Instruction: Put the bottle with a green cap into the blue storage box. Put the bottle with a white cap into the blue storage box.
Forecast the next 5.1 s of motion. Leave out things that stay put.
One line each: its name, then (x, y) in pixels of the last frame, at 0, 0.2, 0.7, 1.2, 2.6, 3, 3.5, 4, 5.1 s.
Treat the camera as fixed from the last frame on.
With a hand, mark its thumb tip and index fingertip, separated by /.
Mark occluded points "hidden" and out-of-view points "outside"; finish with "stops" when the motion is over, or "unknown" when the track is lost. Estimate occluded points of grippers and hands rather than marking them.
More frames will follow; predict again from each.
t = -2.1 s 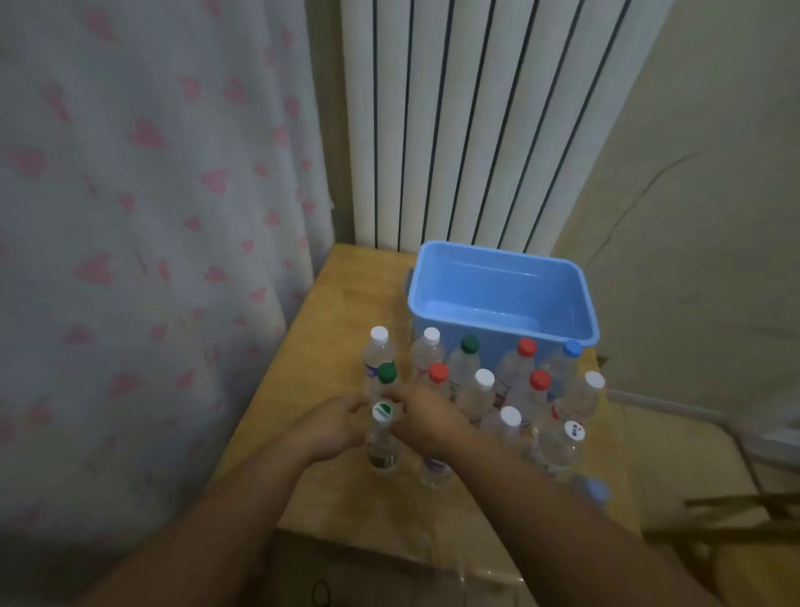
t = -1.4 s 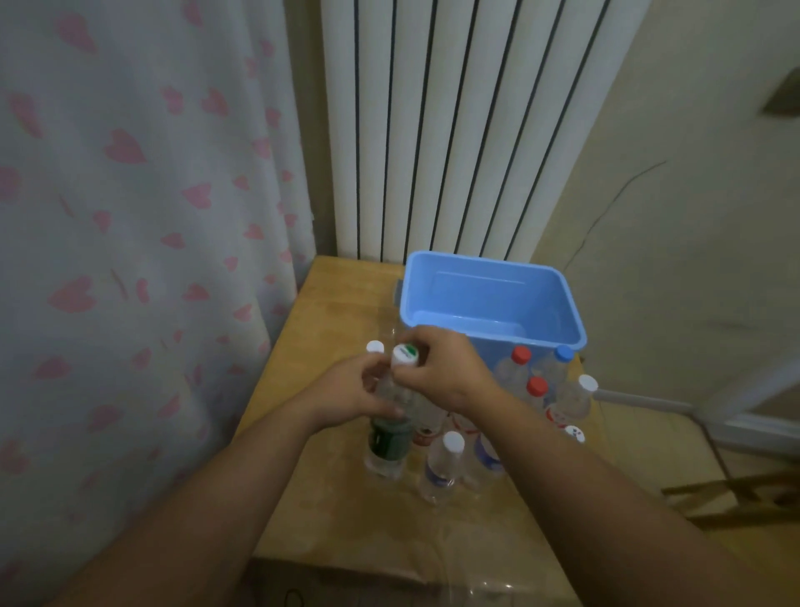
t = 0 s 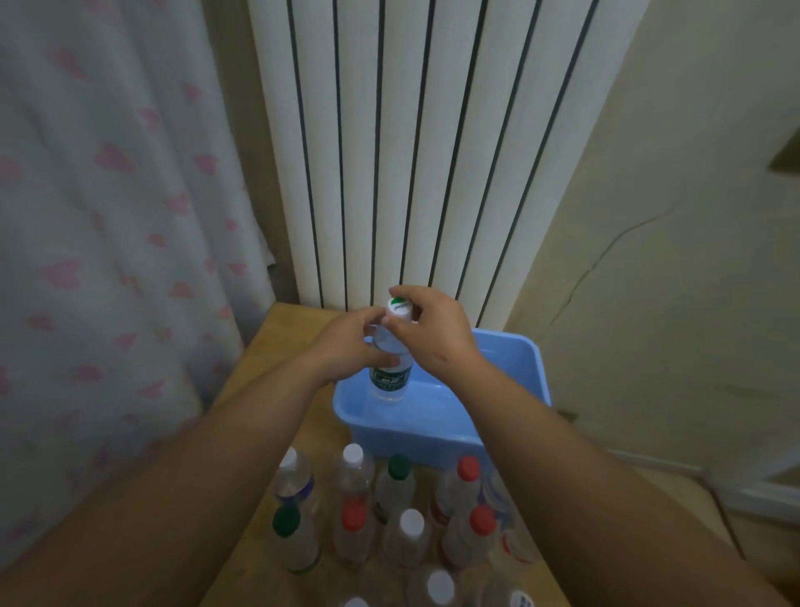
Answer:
green-label bottle with white-and-green cap: (392, 354) (381, 366) (364, 392) (368, 398) stops
blue-label bottle with white cap: (355, 602) (355, 602) (355, 602) (355, 602) (355, 602) (355, 602) outside (353, 592) (376, 449)
left hand: (400, 359)/(397, 322) (390, 373)/(390, 344) (368, 403)/(374, 368) (371, 407)/(375, 377) (342, 436)/(348, 398) (322, 551)/(348, 519) outside/(340, 574) outside/(356, 551) (366, 443)/(367, 381)
right hand: (387, 315)/(392, 287) (378, 334)/(384, 310) (360, 381)/(362, 364) (361, 389)/(365, 373) (386, 434)/(396, 404) (377, 555)/(381, 515) outside/(338, 596) (335, 591)/(348, 543) (366, 399)/(389, 355)

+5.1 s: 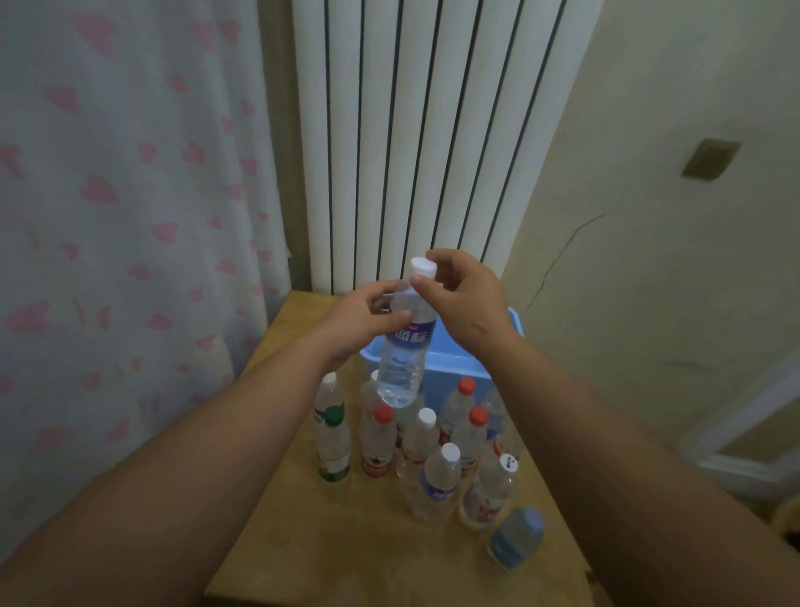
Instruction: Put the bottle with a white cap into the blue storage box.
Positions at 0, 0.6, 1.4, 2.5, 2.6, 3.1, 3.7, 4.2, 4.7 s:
blue-label bottle with white cap: (409, 338) (424, 291) (414, 332) (412, 348) stops
blue-label bottle with white cap: (438, 483) (438, 483) (438, 483) (438, 483) (438, 483) (438, 483) (438, 483) (443, 481) (447, 439)
left hand: (409, 315)/(405, 285) (425, 289)/(429, 256) (416, 336)/(415, 319) (408, 350)/(409, 329) (408, 344)/(410, 323) (409, 342)/(409, 321) (429, 386)/(430, 371) (426, 425)/(434, 416) (450, 434)/(453, 405)
right hand: (415, 274)/(425, 255) (429, 256)/(441, 241) (414, 317)/(414, 309) (417, 337)/(420, 325) (418, 333)/(422, 323) (423, 341)/(427, 332) (448, 383)/(447, 374) (449, 463)/(431, 442) (449, 394)/(452, 377)

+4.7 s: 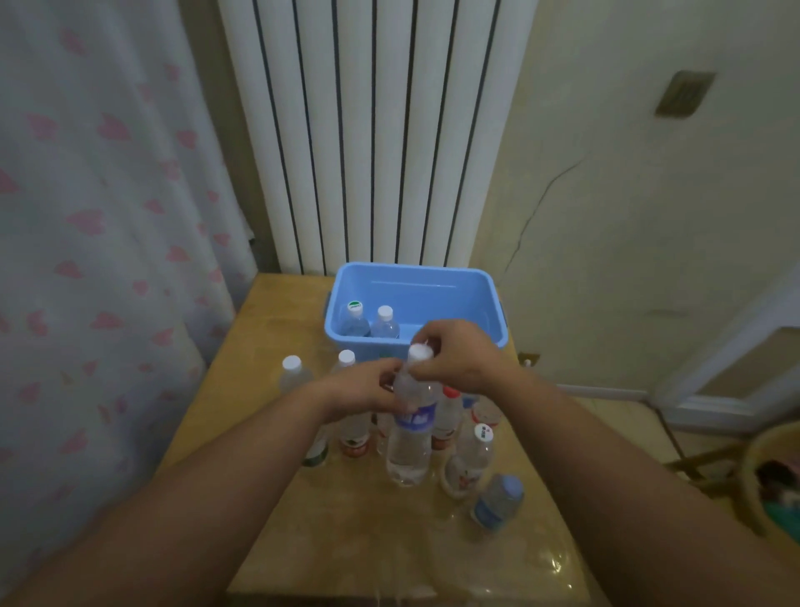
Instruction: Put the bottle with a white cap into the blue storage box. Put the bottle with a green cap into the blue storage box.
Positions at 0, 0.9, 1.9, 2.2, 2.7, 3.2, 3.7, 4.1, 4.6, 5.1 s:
blue-label bottle with white cap: (414, 417) (392, 299) (427, 285) (420, 303) (418, 313) (408, 321) stops
bottle with green cap: (314, 449) (314, 449) (314, 449) (314, 449) (314, 449) (314, 449) (314, 449) (314, 449) (314, 449) (308, 432)
left hand: (416, 412)/(420, 380) (398, 294)/(395, 257) (429, 302)/(425, 275) (420, 323)/(415, 304) (418, 331)/(413, 315) (404, 310)/(408, 298) (366, 306)/(369, 293) (325, 325)/(329, 314) (286, 383)/(304, 379) (268, 418)/(299, 400)
right hand: (411, 371)/(413, 352) (393, 251)/(405, 229) (426, 274)/(426, 265) (416, 299)/(420, 290) (417, 320)/(419, 308) (431, 304)/(423, 290) (390, 306)/(384, 290) (351, 327)/(346, 312) (315, 373)/(312, 360) (291, 413)/(292, 396)

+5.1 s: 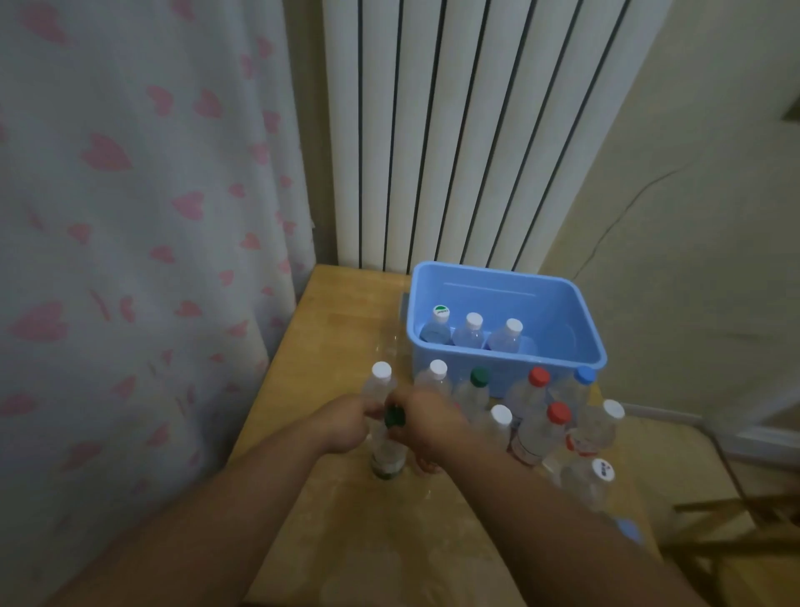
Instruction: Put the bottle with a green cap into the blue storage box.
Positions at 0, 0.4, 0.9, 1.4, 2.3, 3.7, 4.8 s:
bottle with green cap: (390, 444) (404, 425) (430, 352) (496, 284) (559, 311) (537, 343) (539, 343)
left hand: (357, 429)/(385, 411) (409, 406)/(407, 374) (447, 317)/(435, 293) (522, 264)/(508, 226) (579, 309)/(575, 291) (542, 349)/(529, 328) (432, 316)/(431, 307)
right hand: (389, 429)/(387, 409) (410, 373)/(409, 350) (424, 277)/(440, 250) (502, 228)/(516, 197) (563, 284)/(567, 265) (559, 338)/(543, 315) (460, 325)/(451, 305)

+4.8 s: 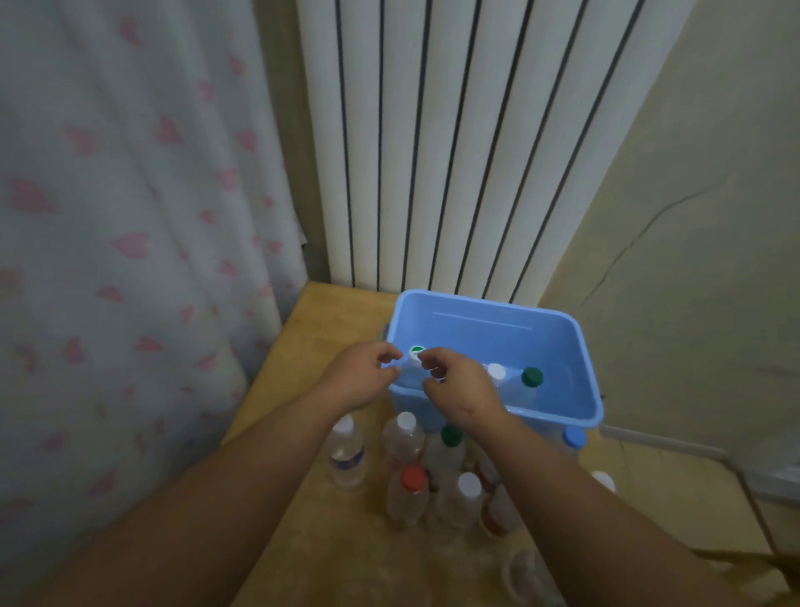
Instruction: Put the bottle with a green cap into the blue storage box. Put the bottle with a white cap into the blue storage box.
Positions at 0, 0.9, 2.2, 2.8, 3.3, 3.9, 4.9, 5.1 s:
blue-label bottle with white cap: (346, 452) (340, 455) (409, 349) (576, 315) (595, 360) (570, 393) (560, 394) (560, 394)
left hand: (398, 367)/(400, 353) (305, 441)/(342, 417) (418, 377)/(417, 321) (597, 328)/(587, 265) (613, 371)/(594, 326) (574, 409)/(561, 378) (529, 367)/(541, 352) (496, 359)/(511, 346)
right hand: (428, 380)/(420, 354) (334, 431)/(335, 423) (405, 278)/(416, 245) (591, 270)/(599, 239) (597, 327)/(601, 306) (577, 389)/(571, 370) (566, 372)/(550, 352) (539, 373)/(525, 354)

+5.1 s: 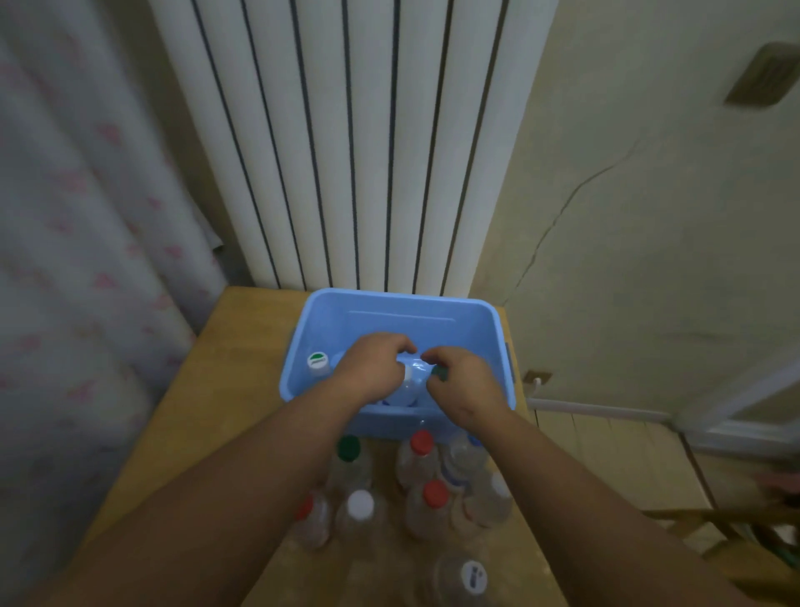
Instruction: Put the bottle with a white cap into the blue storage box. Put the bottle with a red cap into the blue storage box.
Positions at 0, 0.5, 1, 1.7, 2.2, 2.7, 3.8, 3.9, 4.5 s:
bottle with red cap: (311, 519) (311, 519) (303, 521) (261, 503) (234, 468) (282, 306) (328, 337) (327, 340) (329, 349)
left hand: (395, 361)/(413, 344) (294, 406)/(313, 395) (256, 469)/(286, 458) (253, 537)/(278, 457) (234, 471)/(238, 429) (299, 295)/(290, 249) (336, 339)/(325, 324) (336, 343)/(327, 322) (329, 352)/(332, 329)
right hand: (436, 374)/(425, 353) (314, 433)/(311, 419) (292, 514)/(284, 506) (215, 469)/(238, 442) (172, 411)/(216, 368) (247, 229)/(266, 196) (316, 315)/(317, 303) (315, 319)/(316, 306) (321, 335)/(325, 316)

